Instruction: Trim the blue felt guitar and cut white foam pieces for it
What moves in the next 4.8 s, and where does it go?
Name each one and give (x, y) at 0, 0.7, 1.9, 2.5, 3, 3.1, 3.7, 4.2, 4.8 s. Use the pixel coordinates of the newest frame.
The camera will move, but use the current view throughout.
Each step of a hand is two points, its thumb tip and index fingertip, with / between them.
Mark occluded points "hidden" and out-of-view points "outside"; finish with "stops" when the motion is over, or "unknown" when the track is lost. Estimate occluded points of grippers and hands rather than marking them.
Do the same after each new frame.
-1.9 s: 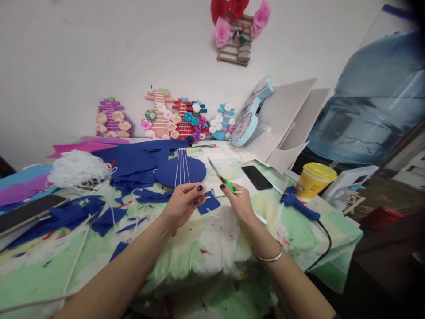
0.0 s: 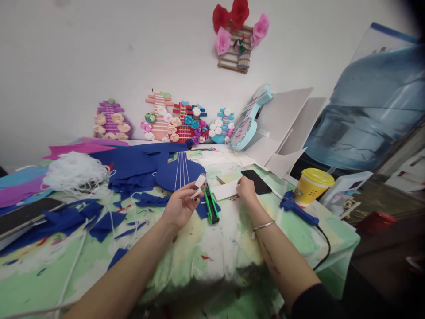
small white foam piece: (200, 181) (204, 185) (207, 189) (201, 187) (200, 187) (200, 187) (198, 185) (197, 186) (200, 183)
left hand: (198, 191)/(199, 184) (204, 195)/(204, 184) (208, 190)/(207, 189) (202, 187)/(202, 188) (203, 188)/(202, 188) (203, 188)/(202, 188) (199, 186)/(198, 182) stops

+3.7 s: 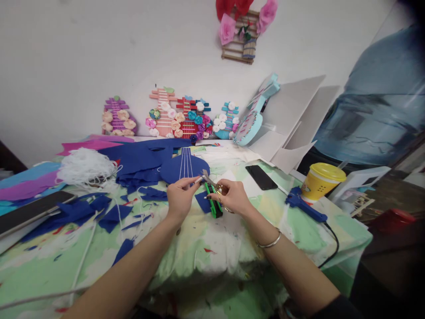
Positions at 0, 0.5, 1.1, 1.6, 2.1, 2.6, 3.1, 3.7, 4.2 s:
gold-handled scissors: (216, 188) (216, 188) (221, 180) (217, 186) (220, 182) (218, 186) (219, 187) (226, 179) (228, 181)
small white foam piece: (201, 180) (200, 180) (203, 178) (203, 181) (204, 177) (202, 177) (203, 178) (204, 178) (211, 187)
left hand: (202, 181)/(201, 177) (202, 181)/(202, 177) (205, 180)/(203, 177) (206, 181)/(206, 181) (205, 180)/(205, 181) (204, 179)/(203, 178) (205, 179)/(204, 178) (205, 180)/(206, 179) (213, 189)/(212, 189)
right hand: (208, 194)/(218, 193) (207, 195)/(217, 194) (214, 187)/(223, 190) (210, 194)/(220, 194) (213, 190)/(222, 192) (211, 193)/(222, 195) (212, 192)/(222, 195) (217, 182)/(223, 187) (218, 184)/(219, 187)

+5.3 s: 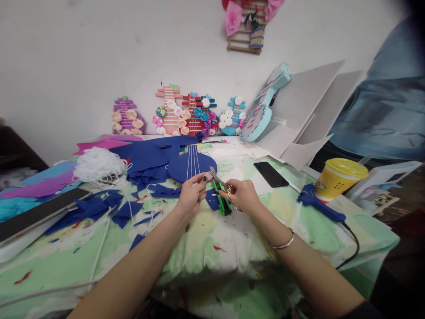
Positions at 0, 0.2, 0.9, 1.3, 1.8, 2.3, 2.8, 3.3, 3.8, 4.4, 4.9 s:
gold-handled scissors: (224, 186) (224, 186) (225, 185) (225, 184) (226, 185) (225, 184) (233, 178) (233, 180) (227, 185) stops
small white foam piece: (208, 176) (208, 176) (208, 176) (208, 177) (208, 177) (207, 178) (214, 178) (218, 183) (214, 181) stops
left hand: (213, 178)/(211, 177) (213, 178)/(211, 177) (211, 177)/(211, 176) (211, 177)/(211, 177) (211, 177)/(210, 177) (210, 177)/(209, 177) (216, 180)/(215, 178) (222, 186)/(219, 184) (220, 182)/(219, 181) (216, 183)/(215, 179) (215, 182)/(214, 179)
right hand: (218, 191)/(228, 194) (218, 191)/(228, 195) (219, 190)/(227, 190) (220, 190)/(228, 191) (219, 190)/(228, 192) (220, 190)/(229, 191) (225, 179)/(229, 188) (223, 182)/(224, 185) (220, 190)/(221, 190) (226, 192)/(231, 193) (223, 193)/(232, 195)

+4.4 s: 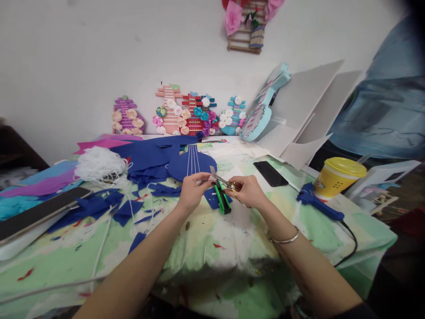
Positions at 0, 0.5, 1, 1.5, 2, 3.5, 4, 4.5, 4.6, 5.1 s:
gold-handled scissors: (228, 184) (227, 185) (228, 185) (242, 175) (250, 177) hidden (258, 182) stops
white foam sheet: (234, 173) (234, 173) (234, 173) (234, 173) (234, 173) (230, 161) (218, 176) (204, 171) (203, 170) (202, 162)
small white foam piece: (212, 179) (211, 178) (211, 178) (206, 174) (202, 180) hidden hidden hidden hidden hidden
small white foam piece: hidden hidden hidden (198, 185) (198, 186) hidden hidden (193, 193) stops
left hand: (216, 182)/(215, 178) (215, 181)/(214, 178) (216, 181)/(214, 178) (193, 168)/(209, 170) (198, 171)/(207, 176) (205, 187)/(199, 179) (211, 173)/(209, 179) (199, 167)/(189, 176) (197, 166)/(187, 175) (198, 168)/(193, 171)
right hand: (225, 191)/(231, 191) (223, 192)/(232, 194) (223, 192)/(233, 195) (242, 180)/(244, 175) (252, 182)/(252, 183) (239, 162)/(240, 161) (223, 171)/(220, 168) (217, 183)/(214, 174) (217, 184)/(215, 176) (226, 167)/(226, 176)

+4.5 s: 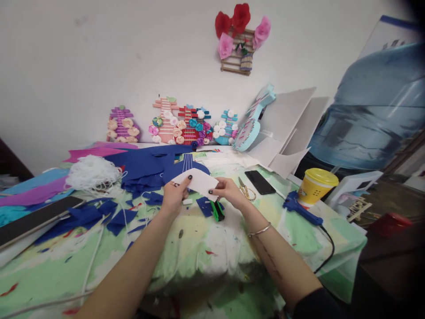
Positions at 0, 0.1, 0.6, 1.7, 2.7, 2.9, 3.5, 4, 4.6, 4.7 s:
white foam sheet: (198, 182) (197, 180) (197, 174) (210, 179) (199, 202) (199, 202) (201, 203) (202, 203) (206, 206) (207, 209)
small white foam piece: hidden hidden hidden (176, 178) (197, 178) (198, 180) (200, 179) (201, 181) (199, 185) (200, 188)
left hand: (194, 177)/(184, 185) (191, 176)/(182, 184) (192, 178)/(188, 180) (182, 179)/(177, 171) (197, 178)/(192, 168) (196, 178)/(196, 173) (200, 182)/(198, 175) (202, 183)/(200, 178) (197, 180)/(196, 177) (201, 184)/(198, 185)
right hand: (209, 192)/(207, 183) (210, 192)/(208, 185) (218, 177)/(218, 185) (223, 177)/(228, 173) (199, 186)/(196, 177) (199, 186)/(196, 179) (202, 185)/(198, 179) (202, 187)/(199, 180) (202, 189)/(200, 176) (201, 191)/(201, 178)

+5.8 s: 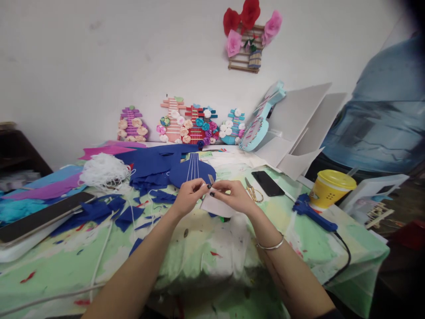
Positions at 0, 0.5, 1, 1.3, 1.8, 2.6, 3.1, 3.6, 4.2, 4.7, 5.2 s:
green utility knife: (219, 204) (219, 204) (219, 204) (217, 201) (221, 172) (204, 189) (202, 189) (201, 187) (203, 187) (204, 187) (207, 187)
white foam sheet: (218, 206) (219, 208) (213, 168) (206, 162) (198, 160) (201, 159) (206, 162) (204, 160) (204, 161) (206, 160) (211, 162)
left hand: (210, 186)/(205, 194) (213, 196)/(212, 199) (196, 174)/(196, 178) (194, 173)/(192, 177) (189, 175)/(190, 176) (191, 176)/(192, 177) (196, 180)/(195, 180) (192, 178)/(193, 180) (193, 176)/(190, 183) (200, 177)/(197, 188) (203, 179)/(202, 188)
right hand: (213, 192)/(210, 191) (212, 197)/(210, 200) (233, 177)/(235, 179) (211, 203)/(221, 196) (223, 185)/(222, 180) (208, 194)/(214, 191) (204, 192)/(214, 192) (206, 190)/(216, 193) (207, 191)/(216, 193) (209, 192)/(215, 194) (210, 192)/(213, 189)

